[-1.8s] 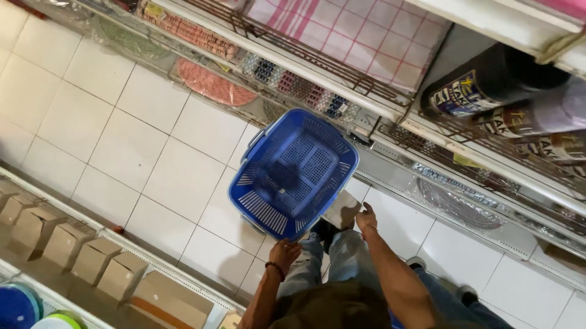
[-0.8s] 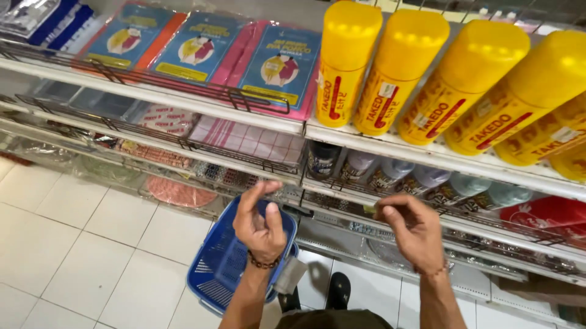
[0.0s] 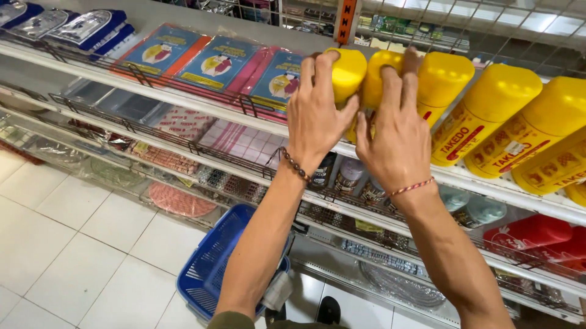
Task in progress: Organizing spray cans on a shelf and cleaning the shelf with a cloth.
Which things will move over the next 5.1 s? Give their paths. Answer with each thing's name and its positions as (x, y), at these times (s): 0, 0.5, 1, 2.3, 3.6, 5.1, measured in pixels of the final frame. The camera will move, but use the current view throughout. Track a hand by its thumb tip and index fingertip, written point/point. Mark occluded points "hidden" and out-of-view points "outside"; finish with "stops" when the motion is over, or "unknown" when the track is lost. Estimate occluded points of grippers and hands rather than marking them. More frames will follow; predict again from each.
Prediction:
large yellow spray can: (343, 78) (294, 197) (242, 261) (272, 272) hidden (272, 271)
large yellow spray can: (377, 84) (355, 181) (268, 249) (276, 253) hidden hidden
large yellow spray can: (438, 90) (438, 90) hidden hidden (471, 85) (242, 253)
large yellow spray can: (483, 114) (483, 114) hidden hidden (510, 111) (257, 230)
left hand: (354, 100)/(334, 53) (300, 209)/(262, 166) (250, 264)/(234, 247) (276, 277)/(260, 259) (490, 100)/(493, 35) (250, 257)/(236, 246)
right hand: (363, 111)/(391, 64) (321, 188)/(357, 164) (264, 252)/(265, 231) (281, 262)/(279, 240) (519, 123)/(546, 73) (261, 239)/(258, 221)

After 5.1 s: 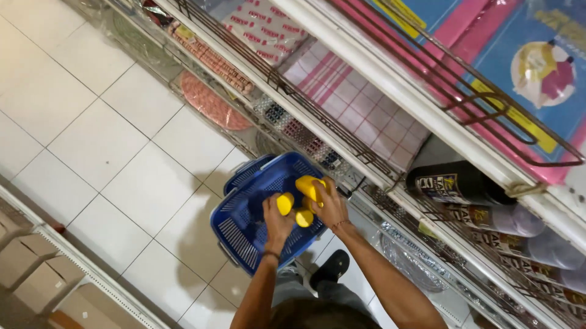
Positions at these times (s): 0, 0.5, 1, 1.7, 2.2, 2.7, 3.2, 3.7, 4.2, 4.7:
large yellow spray can: (285, 203) (297, 209) (296, 211) (303, 214) stops
large yellow spray can: (309, 187) (304, 193) (303, 195) (315, 199) stops
large yellow spray can: outside outside outside outside outside outside outside outside (279, 238) (282, 200)
large yellow spray can: outside outside outside outside outside outside outside (497, 327) (333, 218) (300, 187)
left hand: (292, 210)/(281, 194) (303, 218)/(295, 200) (302, 218)/(289, 198) (420, 257)/(418, 231) outside unknown
right hand: (313, 202)/(315, 181) (309, 205)/(304, 193) (310, 213)/(306, 191) (455, 292)/(458, 269) outside unknown

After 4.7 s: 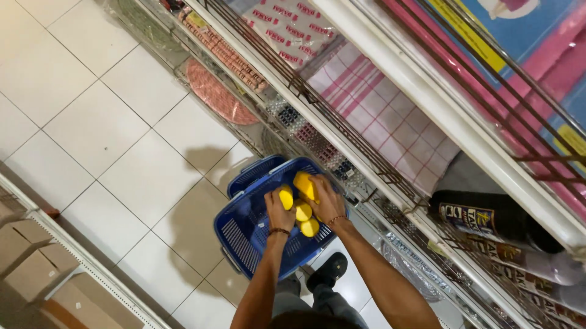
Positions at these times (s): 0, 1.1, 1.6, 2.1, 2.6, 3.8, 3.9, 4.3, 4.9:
large yellow spray can: (286, 197) (293, 198) (302, 204) stops
slim yellow spray can: outside outside outside outside outside outside (412, 322) (285, 236) (285, 195)
slim yellow spray can: outside outside outside outside outside outside (439, 319) (319, 256) (298, 247)
left hand: (293, 205)/(281, 187) (301, 200)/(289, 182) (434, 280)/(433, 260) outside unknown
right hand: (307, 198)/(312, 176) (326, 224)/(327, 201) (430, 298)/(425, 279) outside unknown

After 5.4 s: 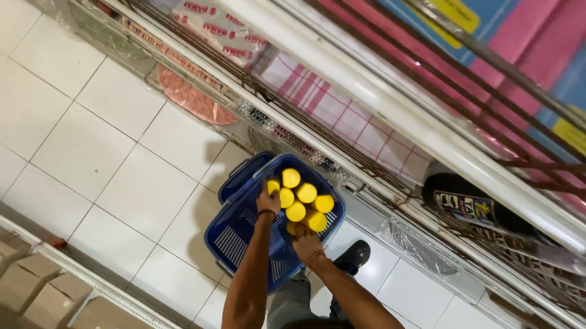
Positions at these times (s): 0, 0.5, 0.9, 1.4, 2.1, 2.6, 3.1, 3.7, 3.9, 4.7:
slim yellow spray can: (273, 187) (288, 188) stops
slim yellow spray can: (295, 228) (313, 243) stops
slim yellow spray can: outside outside outside outside outside outside outside (276, 231) (279, 220) (291, 214)
slim yellow spray can: outside outside outside outside outside outside outside (311, 240) (301, 232) (309, 230)
left hand: (276, 192)/(264, 175) (282, 203)/(260, 190) (403, 246)/(405, 227) outside unknown
right hand: (297, 242)/(296, 236) (326, 253)/(314, 237) (413, 272)/(407, 259) outside unknown

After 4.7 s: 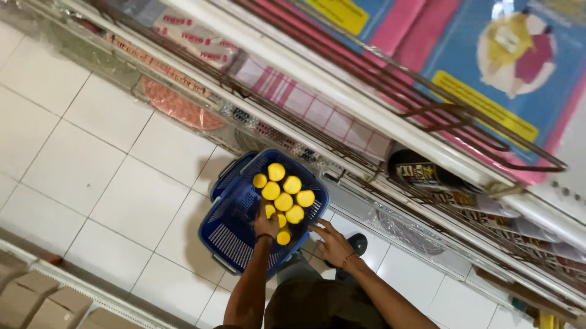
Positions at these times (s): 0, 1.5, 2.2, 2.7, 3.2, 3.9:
slim yellow spray can: hidden outside outside outside outside (242, 214)
slim yellow spray can: hidden outside hidden hidden hidden (280, 247)
left hand: (275, 214)/(264, 196) outside outside outside outside (250, 214)/(238, 200)
right hand: (321, 244)/(308, 227) outside outside unknown

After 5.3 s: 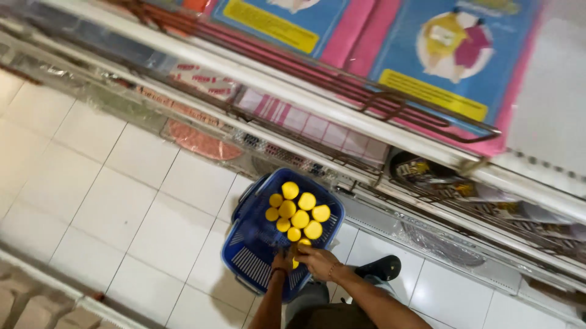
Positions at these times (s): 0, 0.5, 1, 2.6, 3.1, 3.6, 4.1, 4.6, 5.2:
slim yellow spray can: (294, 262) hidden hidden hidden outside hidden hidden hidden hidden
slim yellow spray can: hidden hidden hidden hidden outside (337, 298) (281, 254) (298, 241) (280, 244)
slim yellow spray can: hidden hidden hidden hidden outside (383, 272) (303, 253) (313, 245) (306, 246)
right hand: (315, 265)/(302, 259) (422, 265)/(414, 253) outside unknown

